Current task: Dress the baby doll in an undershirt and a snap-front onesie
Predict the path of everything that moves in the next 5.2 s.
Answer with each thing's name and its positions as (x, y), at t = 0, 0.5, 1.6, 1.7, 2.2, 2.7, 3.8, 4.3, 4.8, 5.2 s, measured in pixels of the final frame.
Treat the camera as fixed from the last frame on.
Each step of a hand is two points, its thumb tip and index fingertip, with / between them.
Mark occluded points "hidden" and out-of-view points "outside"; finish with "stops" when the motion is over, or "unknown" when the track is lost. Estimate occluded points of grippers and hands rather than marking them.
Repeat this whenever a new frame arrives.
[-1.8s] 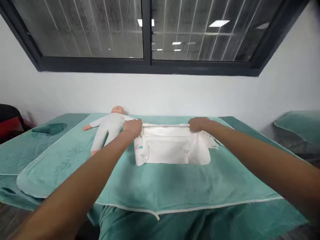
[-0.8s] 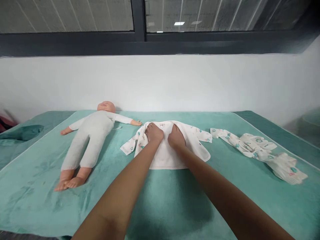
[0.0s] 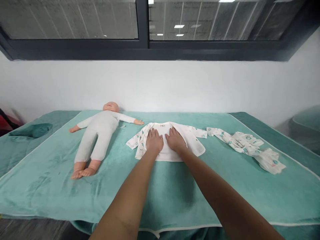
white printed long-sleeve baby top: (165, 141) (164, 142) (162, 143) (162, 143) (165, 143) (167, 142) (165, 144) (168, 144) (167, 149) (167, 149)
left hand: (161, 136)/(156, 130) (156, 149)/(156, 148) (121, 140)/(124, 137) (120, 138)/(123, 135) (121, 138)/(122, 131) (121, 136)/(123, 131) (124, 136)/(127, 135) (124, 152)/(130, 149) (99, 145)/(89, 139) (87, 133)/(94, 131)
right hand: (167, 135)/(171, 129) (167, 143)/(172, 135) (158, 143)/(160, 134) (155, 141)/(157, 133) (150, 143)/(148, 139) (143, 160)/(140, 152) (207, 131)/(209, 126) (197, 138)/(197, 135) (146, 132)/(148, 125) (111, 116)/(118, 117)

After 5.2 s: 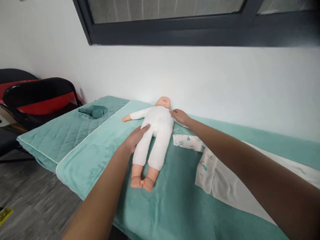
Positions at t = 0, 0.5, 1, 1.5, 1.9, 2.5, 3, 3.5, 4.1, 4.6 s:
baby doll with white cloth body: (157, 123) (163, 124) (255, 155) (253, 158) (234, 164) (254, 167) (248, 162) (252, 160) (245, 157) (242, 157)
white printed long-sleeve baby top: (240, 181) (240, 181) (240, 181) (240, 181) (210, 177) (210, 164) (215, 164) (219, 162) (219, 159) (318, 207)
left hand: (149, 125)/(151, 124) (152, 124)/(160, 126) (255, 165)/(240, 145) (246, 160)/(239, 159) (217, 155)/(222, 152) (208, 136)/(204, 134) (210, 128)/(203, 125) (226, 135)/(217, 131) (229, 131)/(226, 133) (288, 146)/(271, 139)
right hand: (168, 110)/(171, 112) (167, 103)/(167, 109) (249, 117)/(244, 114) (246, 128)/(246, 123) (202, 141)/(203, 137) (223, 134)/(222, 136) (224, 138)/(228, 139) (280, 140)/(269, 140) (289, 155)/(281, 150) (289, 159)/(277, 152)

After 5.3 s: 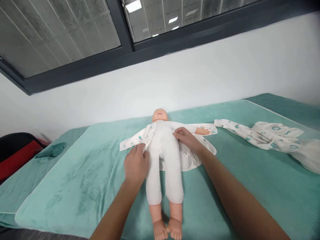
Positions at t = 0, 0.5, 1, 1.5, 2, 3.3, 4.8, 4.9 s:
baby doll with white cloth body: (163, 143) (163, 143) (163, 143) (163, 143) (165, 151) hidden (163, 148) (163, 148)
white printed long-sleeve baby top: (185, 156) (187, 156) (186, 156) (185, 153) (186, 149) (187, 140) (161, 140) (160, 140)
left hand: (142, 152)/(145, 147) (147, 148)/(151, 142) (154, 134)/(152, 129) (164, 118)/(166, 119) (187, 132)/(190, 128) unknown
right hand: (174, 133)/(175, 133) (174, 134)/(175, 134) (174, 134)/(175, 133) (177, 136)/(178, 134) (216, 123)/(219, 120) (193, 124)/(185, 118) (181, 164)/(181, 161) (181, 166)/(182, 167)

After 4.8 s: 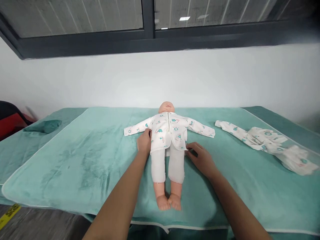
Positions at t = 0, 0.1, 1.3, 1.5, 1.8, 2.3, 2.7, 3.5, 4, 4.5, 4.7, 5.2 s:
baby doll with white cloth body: (168, 139) (168, 139) (167, 122) (169, 121) (183, 170) stops
white printed long-sleeve baby top: (169, 129) (168, 130) (169, 119) stops
white printed baby pants: (269, 143) (269, 143) (269, 143) (269, 143) (269, 143) (263, 140) (252, 138) (197, 201) outside (178, 209) (180, 191) (171, 206)
left hand: (152, 133)/(152, 134) (151, 131)/(151, 133) (155, 118)/(157, 116) (154, 121)/(157, 119) (155, 133)/(158, 130) (154, 144)/(157, 141) (156, 152)/(157, 149) (226, 178)/(193, 158) unknown

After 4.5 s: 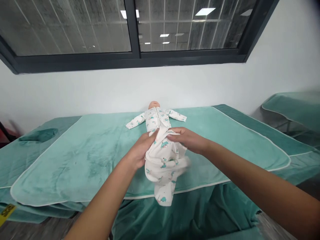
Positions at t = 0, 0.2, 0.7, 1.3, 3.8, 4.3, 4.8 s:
baby doll with white cloth body: (158, 121) (158, 121) (158, 121) (158, 121) hidden hidden (163, 115)
white printed baby pants: (164, 163) (165, 154) (161, 165) (159, 170) (170, 143) (169, 137) (164, 138)
left hand: (162, 128)/(167, 133) (168, 144)/(170, 145) (166, 141)/(167, 141) (164, 161)/(166, 151) (176, 136)/(177, 134) (166, 125)/(167, 122) (165, 125)/(164, 124)
right hand: (167, 139)/(162, 141) (169, 123)/(161, 125) (164, 144)/(159, 144) (166, 143)/(159, 141) unknown

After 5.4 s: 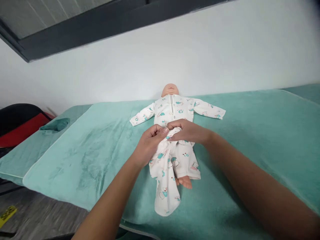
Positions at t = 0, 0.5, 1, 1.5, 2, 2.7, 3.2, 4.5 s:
white printed baby pants: (170, 160) (173, 160) (175, 162) (179, 158) (178, 182) (169, 171) (164, 168) (173, 185)
left hand: (168, 128)/(162, 137) (161, 118)/(169, 120) (168, 125)/(170, 123) (173, 144)/(173, 143) (163, 189)/(159, 175) (155, 165)/(153, 158) unknown
right hand: (167, 138)/(169, 136) (173, 148)/(165, 140) (175, 154)/(165, 146) (168, 142)/(164, 137) (169, 168)/(176, 165) (167, 161)/(169, 158) (166, 160)/(165, 154) (167, 171)/(166, 162)

